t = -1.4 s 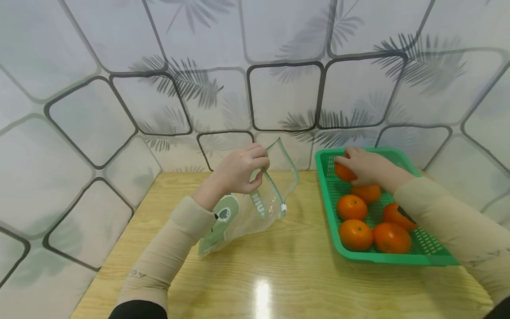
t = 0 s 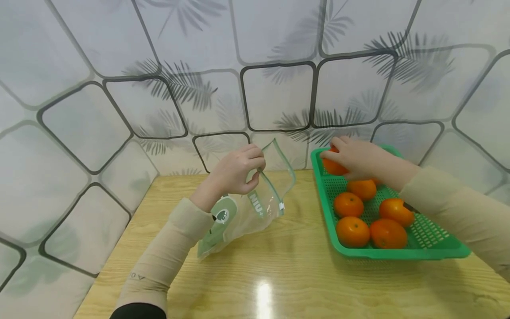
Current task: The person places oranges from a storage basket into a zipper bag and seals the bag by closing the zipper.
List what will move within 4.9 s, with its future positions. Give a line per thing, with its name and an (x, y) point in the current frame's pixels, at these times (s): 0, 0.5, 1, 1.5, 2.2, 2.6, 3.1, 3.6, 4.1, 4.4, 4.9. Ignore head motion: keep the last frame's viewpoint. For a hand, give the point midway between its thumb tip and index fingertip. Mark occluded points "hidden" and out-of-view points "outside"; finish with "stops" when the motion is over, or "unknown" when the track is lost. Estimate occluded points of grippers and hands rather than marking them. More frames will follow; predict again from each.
orange: (335, 162) (325, 164) (314, 167) (303, 168) (292, 173) (291, 176) (291, 177) (292, 178) (258, 205) (232, 222) (232, 222)
right hand: (331, 168) (323, 171) (313, 173) (301, 173) (291, 180) (288, 183) (289, 184) (290, 184) (289, 183) (291, 182) (294, 183)

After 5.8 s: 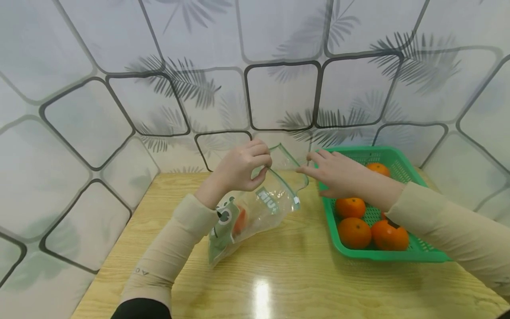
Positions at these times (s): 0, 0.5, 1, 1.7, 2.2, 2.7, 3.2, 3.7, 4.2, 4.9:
right hand: (309, 182) (315, 183) (326, 181) (339, 180) (349, 182) (358, 184) (360, 187) stops

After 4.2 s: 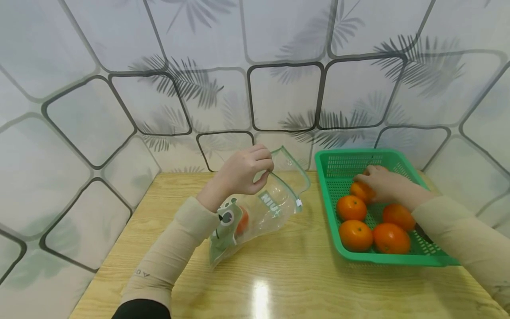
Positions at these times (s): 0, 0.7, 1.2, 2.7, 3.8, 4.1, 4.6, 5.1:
orange: (363, 191) (362, 190) (362, 190) (366, 189) (362, 185) (359, 185) (355, 182) (348, 182)
right hand: (360, 191) (360, 191) (359, 191) (362, 189) (358, 186) (354, 185) (351, 183) (343, 184)

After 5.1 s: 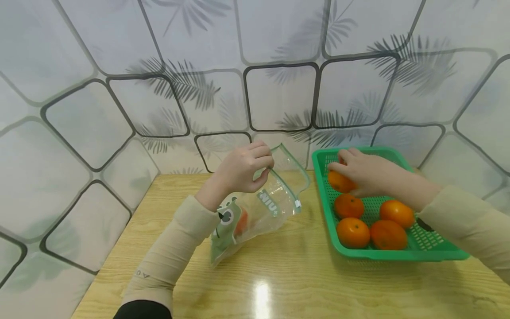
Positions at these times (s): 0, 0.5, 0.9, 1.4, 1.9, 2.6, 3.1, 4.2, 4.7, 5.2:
orange: (342, 179) (335, 175) (328, 171) (322, 167) (314, 170) (308, 174) (305, 176) (284, 190) (251, 217) (252, 215)
right hand: (340, 182) (334, 181) (328, 176) (321, 173) (313, 175) (307, 179) (306, 181) (303, 179) (305, 181) (309, 184)

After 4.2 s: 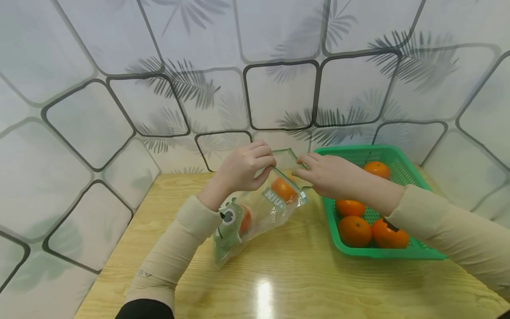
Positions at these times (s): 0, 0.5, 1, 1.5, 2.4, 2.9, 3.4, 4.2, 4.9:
orange: (284, 189) (251, 216) stops
right hand: (304, 177) (306, 180) (310, 183) (318, 186) (332, 188) (335, 191) (338, 198) (340, 201) (340, 206)

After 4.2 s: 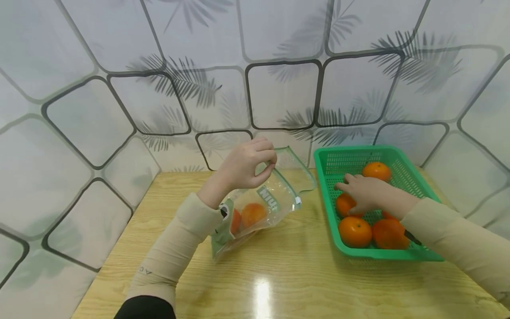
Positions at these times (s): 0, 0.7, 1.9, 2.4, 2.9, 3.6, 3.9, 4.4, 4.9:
orange: (349, 206) (349, 206) (348, 200) (348, 194) (345, 188) (344, 180) (342, 179) (337, 177) (331, 173)
right hand: (341, 201) (341, 206) (342, 201) (341, 195) (339, 190) (337, 182) (336, 180) (331, 179) (325, 176)

